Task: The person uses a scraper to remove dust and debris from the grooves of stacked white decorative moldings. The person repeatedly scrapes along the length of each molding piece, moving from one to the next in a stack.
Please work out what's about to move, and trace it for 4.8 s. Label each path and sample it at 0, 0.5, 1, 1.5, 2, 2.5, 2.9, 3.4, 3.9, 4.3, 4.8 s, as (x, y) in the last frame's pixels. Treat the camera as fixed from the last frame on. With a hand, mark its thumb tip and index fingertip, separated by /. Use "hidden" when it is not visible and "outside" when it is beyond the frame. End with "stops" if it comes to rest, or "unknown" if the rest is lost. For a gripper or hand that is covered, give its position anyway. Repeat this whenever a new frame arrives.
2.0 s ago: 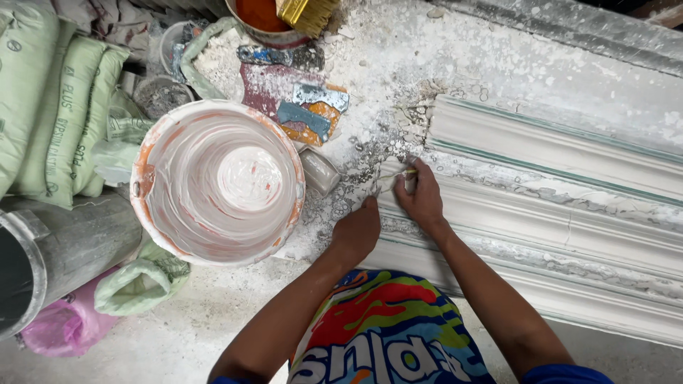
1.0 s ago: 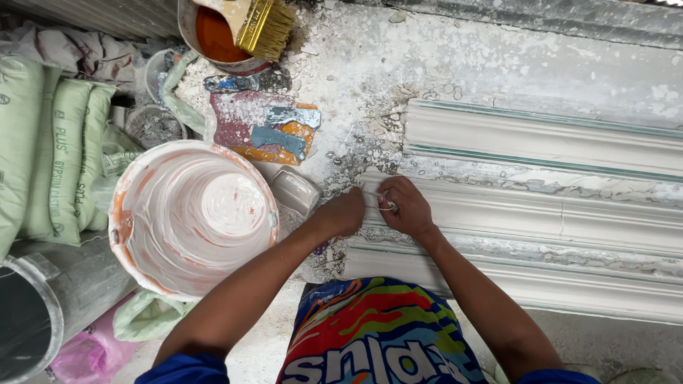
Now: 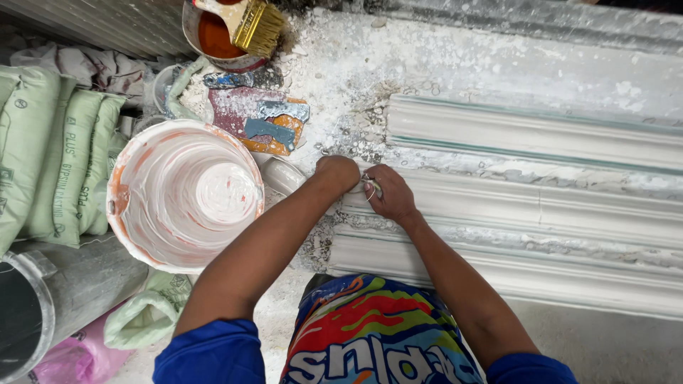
metal scraper with purple handle: (357, 177) (359, 153) (454, 217) (457, 191) (416, 181) (410, 178) (401, 177) (441, 174) (417, 176) (469, 176) (474, 179)
left hand: (346, 177)/(345, 179) (366, 156)/(364, 164) (450, 219)/(446, 211) (444, 208)/(443, 188) (401, 190)/(407, 179) (397, 189)/(398, 177) (382, 190)/(388, 176) (435, 193)/(435, 177) (409, 181)/(423, 174) (465, 183)/(473, 179) (469, 185)/(476, 180)
right hand: (367, 182)/(367, 178) (453, 233)/(451, 235) (481, 250)/(477, 212) (478, 203)/(467, 191) (440, 186)/(427, 177) (432, 187)/(419, 175) (417, 188)/(409, 178) (486, 244)/(503, 213) (611, 246)/(637, 230) (611, 244)/(642, 229) (609, 252)/(639, 234)

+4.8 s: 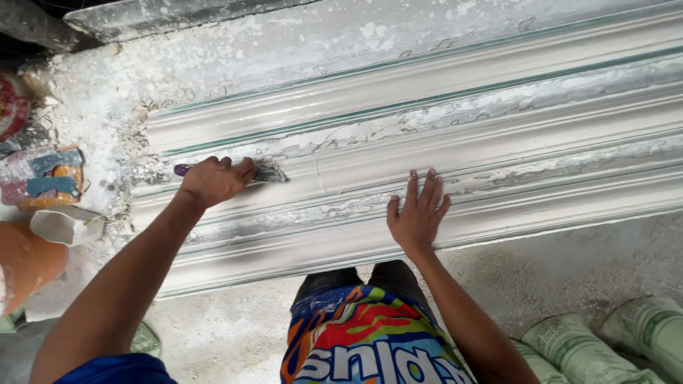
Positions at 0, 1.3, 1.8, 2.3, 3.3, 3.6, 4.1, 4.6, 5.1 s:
metal scraper with purple handle: (241, 171) (338, 150) (536, 108) outside outside outside outside outside outside
left hand: (236, 178)/(246, 170) (331, 158)/(347, 146) (525, 114)/(533, 110) outside outside outside outside outside outside
right hand: (395, 199)/(414, 174) (514, 187)/(533, 174) (619, 153)/(647, 126) (630, 156)/(668, 122) outside outside outside outside outside

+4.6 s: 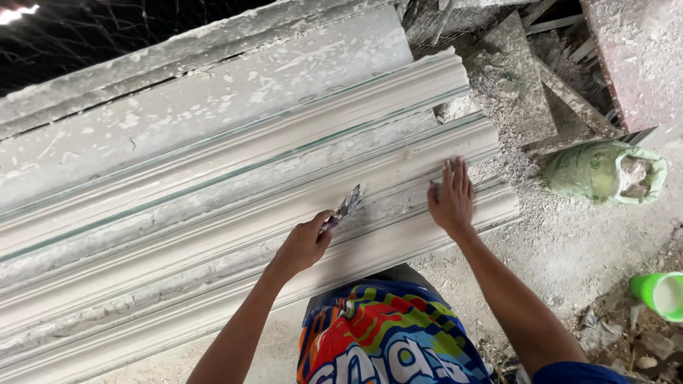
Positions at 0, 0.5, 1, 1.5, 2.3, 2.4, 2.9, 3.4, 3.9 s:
metal scraper with purple handle: (339, 213) (315, 222) (437, 180) (442, 177) (463, 165) (486, 157) (423, 220) (283, 337) (240, 303)
left hand: (330, 233)/(333, 214) (305, 245)/(310, 237) (433, 201)/(436, 193) (439, 199)/(440, 189) (462, 185)/(459, 179) (483, 177)/(485, 168) (423, 244)/(412, 222) (298, 348)/(282, 336) (267, 328)/(239, 314)
right hand: (431, 186)/(446, 159) (447, 200)/(464, 177) (459, 200)/(476, 177) (499, 183)/(508, 165) (504, 180)/(508, 164) (502, 183)/(509, 163) (496, 194)/(499, 175) (346, 253)/(359, 251) (238, 304)/(256, 300)

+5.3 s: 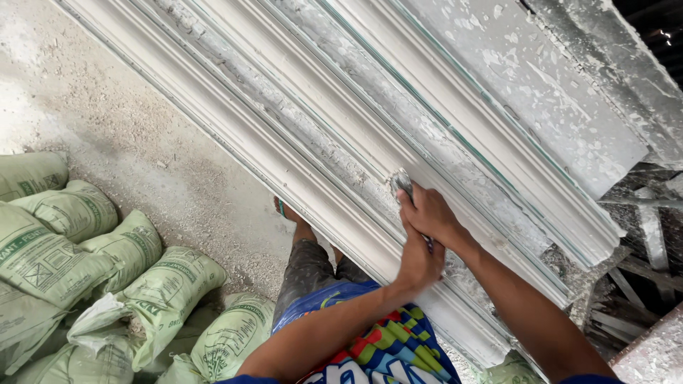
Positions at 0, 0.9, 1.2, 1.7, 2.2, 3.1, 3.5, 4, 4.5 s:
metal scraper with purple handle: (410, 203) (303, 98) (254, 54) outside outside outside outside outside outside
left hand: (441, 238)/(406, 210) (321, 131)/(293, 106) (266, 79)/(242, 58) outside outside outside outside outside outside
right hand: (395, 193)/(407, 201) (294, 91)/(310, 102) (247, 45)/(268, 61) outside outside outside outside outside outside

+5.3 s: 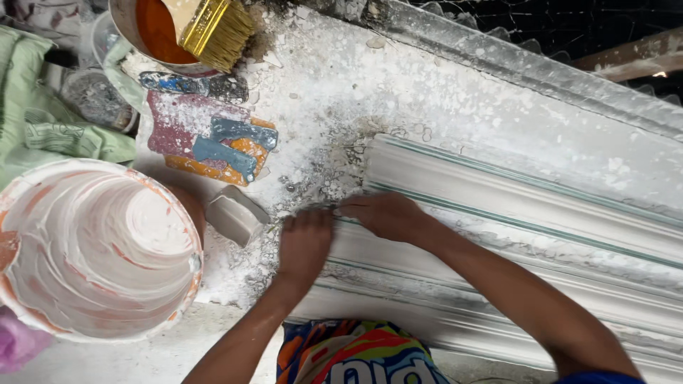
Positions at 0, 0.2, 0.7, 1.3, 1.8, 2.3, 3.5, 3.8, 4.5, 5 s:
metal scraper with purple handle: (339, 210) (347, 209) (391, 220) (357, 205) (410, 213) (498, 231) (480, 235) (543, 249) (657, 284) (667, 282)
left hand: (320, 223)/(324, 216) (328, 226)/(330, 208) (398, 241)/(393, 224) (347, 208)/(365, 209) (407, 217)/(413, 219) (498, 230)/(500, 234) (475, 239)/(479, 237) (541, 252)/(541, 254) (661, 290)/(646, 287) (665, 285)/(660, 284)
right hand: (359, 214)/(342, 210) (362, 219)/(351, 203) (404, 298)/(420, 269) (528, 301)/(584, 299) (531, 300)/(590, 300) (531, 302)/(589, 300) (639, 328)/outside (635, 327)/outside outside outside

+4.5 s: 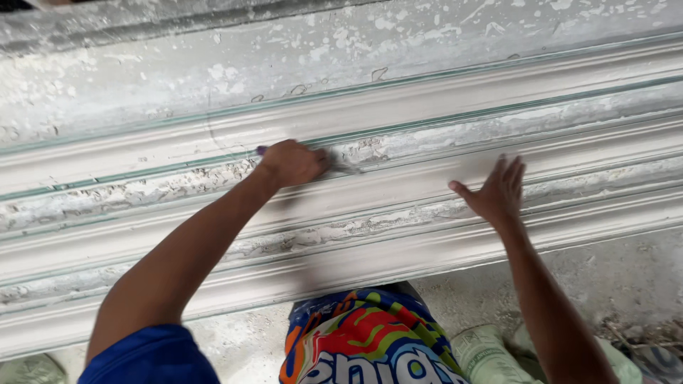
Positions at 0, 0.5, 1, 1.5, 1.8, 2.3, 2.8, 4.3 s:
metal scraper with purple handle: (316, 161) (375, 153) (517, 120) (436, 142) (558, 113) (556, 113) (540, 122) (624, 104)
left hand: (315, 166)/(317, 170) (369, 157)/(375, 159) (516, 125)/(518, 127) (435, 146)/(440, 144) (550, 120)/(558, 118) (560, 122)/(554, 119) (542, 129)/(544, 119) (626, 111)/(631, 107)
right hand: (450, 185)/(506, 156) (454, 184)/(521, 153) (582, 160)/(647, 129) (651, 145)/outside (646, 145)/outside outside outside outside

